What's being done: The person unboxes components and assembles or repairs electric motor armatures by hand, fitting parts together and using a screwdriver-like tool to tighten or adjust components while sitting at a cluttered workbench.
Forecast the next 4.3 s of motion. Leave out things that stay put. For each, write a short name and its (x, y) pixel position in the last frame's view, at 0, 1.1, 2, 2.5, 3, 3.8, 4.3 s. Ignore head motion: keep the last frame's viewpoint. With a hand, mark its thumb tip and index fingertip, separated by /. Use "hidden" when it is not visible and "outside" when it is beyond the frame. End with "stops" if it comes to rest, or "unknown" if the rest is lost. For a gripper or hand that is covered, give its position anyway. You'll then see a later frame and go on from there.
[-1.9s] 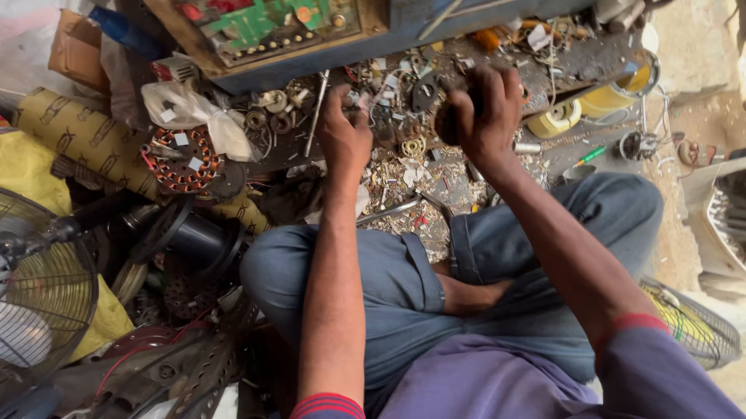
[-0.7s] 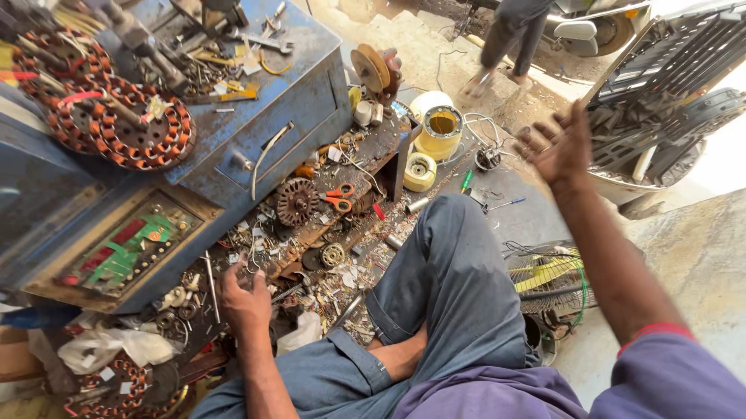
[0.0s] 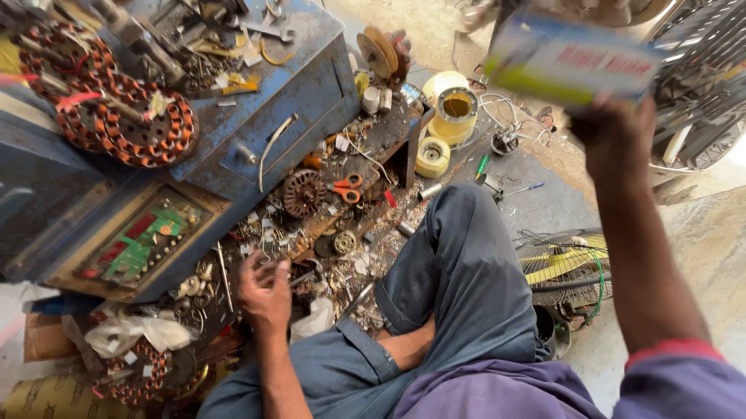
blue, white and yellow cardboard box: (571, 64) (369, 346) (362, 341) (364, 339) (371, 331) (200, 267) (221, 257)
shiny copper-gold armature: hidden hidden hidden hidden (391, 300) (424, 258) (422, 255)
clear plastic bag: hidden (372, 324) (369, 315) (382, 305) (390, 305) (419, 261) (414, 260)
left hand: (284, 260)/(264, 249) (352, 328)/(326, 308) (327, 321)/(318, 303) (328, 319)/(323, 300) (329, 322)/(321, 302) (158, 335)/(165, 313) (203, 304)/(173, 321)
right hand: (605, 98)/(601, 91) (375, 295)/(364, 274) (398, 330)/(385, 329) (406, 335)/(399, 331) (407, 321)/(381, 290) (430, 251)/(409, 244) (421, 265)/(404, 246)

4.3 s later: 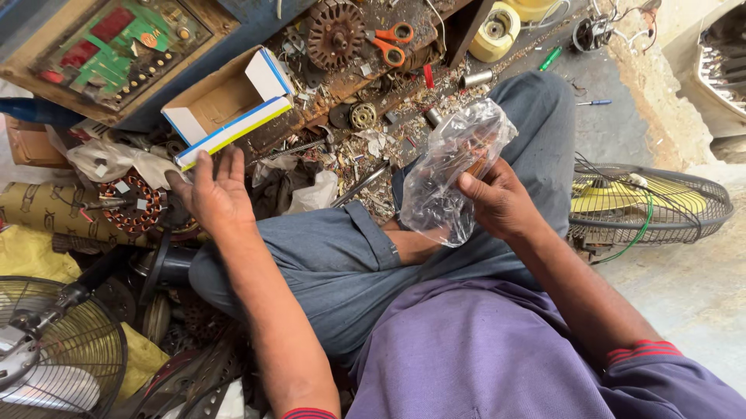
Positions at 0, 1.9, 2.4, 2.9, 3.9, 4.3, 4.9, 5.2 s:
shiny copper-gold armature: (466, 169) hidden (279, 150) (358, 149) (321, 145) (312, 155) (328, 147) (351, 164)
worn dark grey armature: hidden outside outside (411, 213) (407, 239) (402, 253) (431, 256) (496, 182)
clear plastic bag: (455, 172) outside outside (464, 265) (491, 215) outside (431, 98) (431, 98)
right hand: (462, 180)/(447, 153) outside outside (414, 247)/(413, 205) (489, 163)/(485, 168) outside (403, 280)/(393, 213) (481, 221)/(465, 175)

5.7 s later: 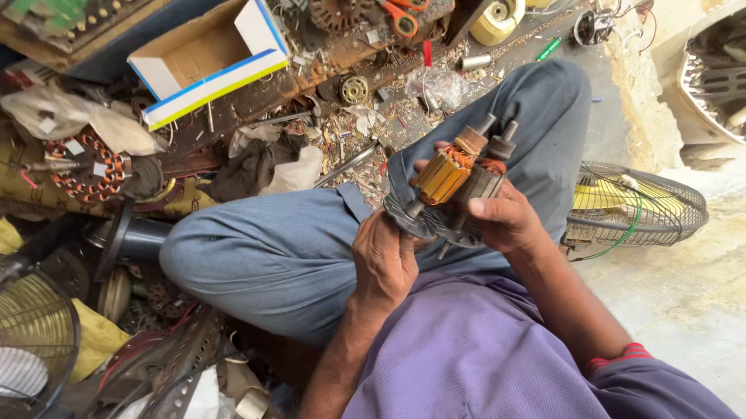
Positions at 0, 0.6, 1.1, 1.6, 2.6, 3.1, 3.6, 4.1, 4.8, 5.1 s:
shiny copper-gold armature: (444, 175) (452, 176) (458, 186) (440, 179) (422, 196) (427, 279) (426, 263) (422, 264) (415, 263) (416, 262)
worn dark grey armature: (481, 186) (486, 187) (494, 191) (479, 187) (468, 195) (450, 253) (437, 251) (438, 247) stops
left hand: (412, 220)/(405, 203) (424, 224)/(412, 204) (448, 264)/(404, 197) (425, 235)/(394, 186) (410, 255)/(358, 199) (382, 284)/(413, 223) (389, 268)/(404, 211) (384, 264)/(388, 205) (380, 265)/(384, 199) (383, 262)/(386, 196)
right hand: (478, 201)/(440, 143) (468, 204)/(455, 159) (463, 214)/(458, 169) (462, 200)/(448, 166) (480, 200)/(436, 185) (448, 247)/(407, 243) (431, 231)/(395, 224) (436, 223)/(394, 218) (441, 212)/(408, 251) (443, 210)/(397, 217)

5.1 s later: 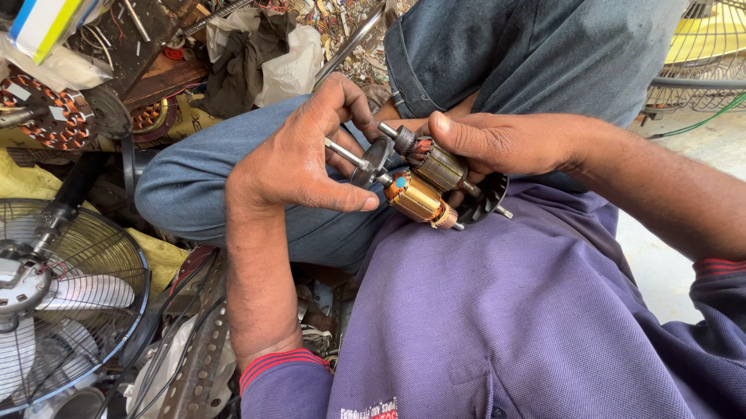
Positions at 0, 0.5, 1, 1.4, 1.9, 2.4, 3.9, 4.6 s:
shiny copper-gold armature: (416, 198) (415, 197) (416, 200) (413, 199) (403, 198) (394, 86) (417, 149) (419, 153)
worn dark grey armature: (441, 166) (441, 165) (438, 166) (436, 169) (469, 137) (492, 69) (514, 90) (518, 79)
left hand: (371, 206)/(364, 116) (373, 207)/(367, 116) (373, 207)/(363, 115) (372, 206)/(362, 110) (350, 216)/(357, 118) (370, 165)/(339, 118) (422, 179)/(385, 140) (427, 195)/(376, 147)
right hand: (440, 122)/(394, 137) (441, 115)/(398, 147) (439, 122)/(402, 144) (437, 134)/(396, 138) (458, 133)/(436, 136) (493, 87)/(472, 47) (472, 127)/(493, 73) (484, 110)/(497, 59)

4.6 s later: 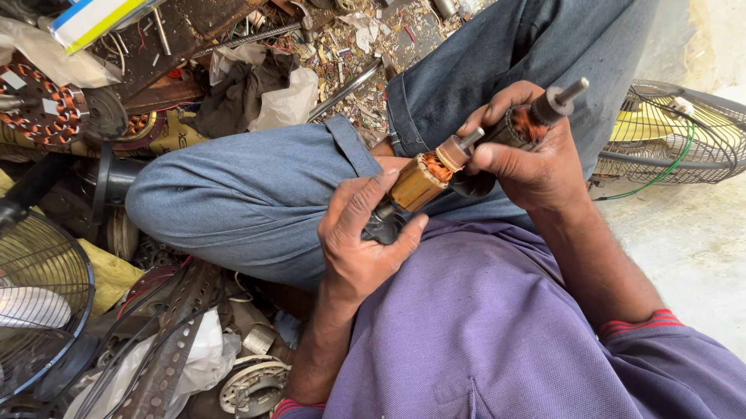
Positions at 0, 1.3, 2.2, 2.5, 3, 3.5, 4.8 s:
blue, white and yellow cardboard box: (103, 17) (103, 17) (103, 17) (103, 17) (103, 17) (103, 17) (310, 67)
shiny copper-gold armature: (421, 182) (183, 207) (201, 106) (209, 63) (213, 47) (152, 107) (317, 201)
worn dark grey armature: (511, 133) (496, 91) outside outside (449, 125) (579, 96) (510, 102)
left hand: (420, 220)/(387, 170) (184, 256)/(198, 184) (142, 202)/(184, 158) (182, 139)/(231, 110) (199, 87)/(236, 50) (175, 115)/(180, 85) (338, 194)/(294, 155)
right hand: (481, 154)/(494, 114) (514, 93)/(485, 63) outside outside (433, 118)/(421, 102) (593, 59)/(562, 37) (487, 89)/(488, 79)

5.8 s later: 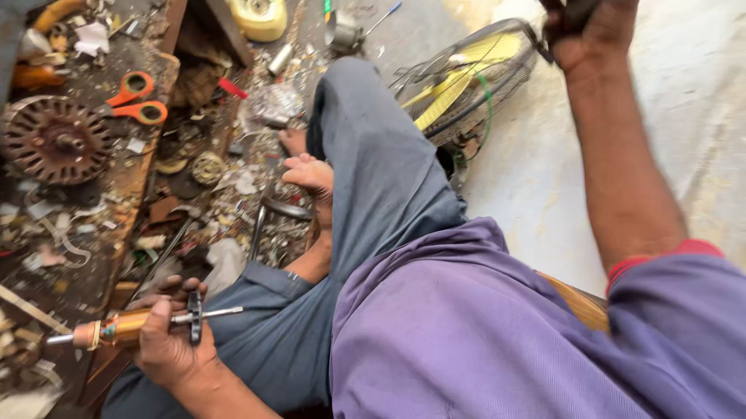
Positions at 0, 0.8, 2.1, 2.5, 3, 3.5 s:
blue, white and yellow cardboard box: hidden (550, 85) (479, 153) stops
shiny copper-gold armature: (131, 327) (166, 302) (175, 293) (180, 296) (223, 279) (220, 275)
worn dark grey armature: hidden (538, 135) (548, 74) (330, 156) (274, 246) (257, 243)
left hand: (165, 308)/(158, 299) (194, 285)/(194, 279) (202, 279)/(200, 266) (205, 282)/(204, 270) (238, 275)/(237, 236) (229, 275)/(232, 248)

